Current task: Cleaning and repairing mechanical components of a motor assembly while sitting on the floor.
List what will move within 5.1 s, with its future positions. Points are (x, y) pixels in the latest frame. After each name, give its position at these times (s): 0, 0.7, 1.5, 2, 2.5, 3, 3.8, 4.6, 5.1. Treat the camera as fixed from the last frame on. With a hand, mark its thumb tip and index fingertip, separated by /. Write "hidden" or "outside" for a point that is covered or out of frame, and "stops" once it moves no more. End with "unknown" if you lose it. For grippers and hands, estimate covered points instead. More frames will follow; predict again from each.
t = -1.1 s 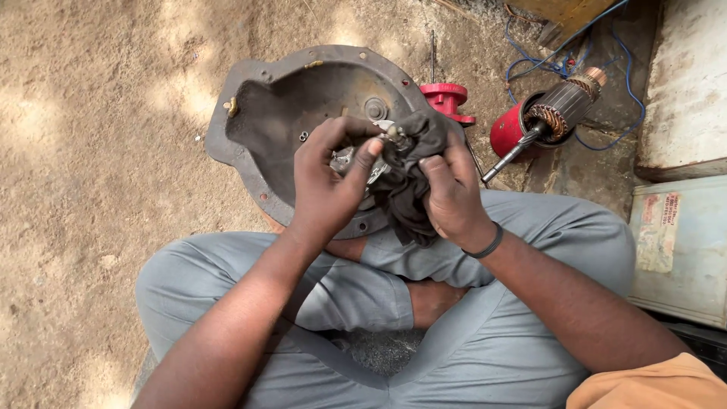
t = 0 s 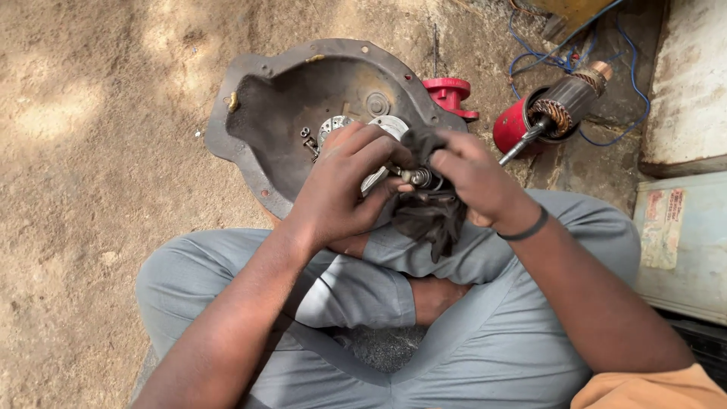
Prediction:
dark grey cleaning rag: (432, 204) (431, 218) (409, 154) (407, 165) (424, 178) (440, 148) (471, 140) (429, 172) (447, 144)
metal fork lever with cylindrical plunger: (409, 177) (408, 199) (372, 202) (384, 198) (388, 199) (380, 174) (382, 170) (369, 166) (360, 173)
left hand: (401, 187)/(402, 163) (401, 199)/(423, 181) (377, 143)/(379, 168) (385, 151)/(382, 177) (404, 164)/(373, 174) (375, 139)/(371, 168) (377, 136)/(395, 155) (368, 136)/(366, 155) (367, 140)/(374, 159)
right hand: (428, 159)/(409, 156) (417, 170)/(399, 174) (415, 173)/(419, 140) (403, 154)/(408, 133) (427, 138)/(410, 125) (445, 133)/(440, 116) (503, 124)/(492, 106) (423, 166)/(425, 144) (445, 149)/(456, 143)

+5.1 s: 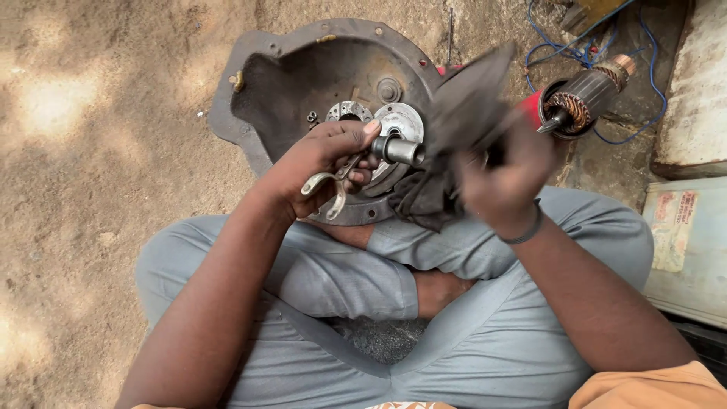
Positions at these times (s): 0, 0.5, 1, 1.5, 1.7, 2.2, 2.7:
dark grey cleaning rag: (457, 136) (443, 156) (430, 157) (427, 165) (433, 177) (427, 147) (420, 152)
metal fork lever with cylindrical plunger: (363, 162) (360, 164) (365, 154) (382, 128) (371, 126) (379, 153) (384, 179)
left hand: (372, 128)/(379, 148) (371, 125)/(383, 144) (367, 124)/(382, 145) (385, 140)/(377, 116) (387, 152)/(391, 126) (385, 146)/(389, 124) (389, 155)/(397, 132)
right hand: (455, 141)/(467, 136) (442, 166)/(448, 147) (439, 167)/(434, 156) (427, 149)/(427, 132) (445, 135)/(425, 129) (432, 155)/(443, 125) (400, 178)/(422, 140)

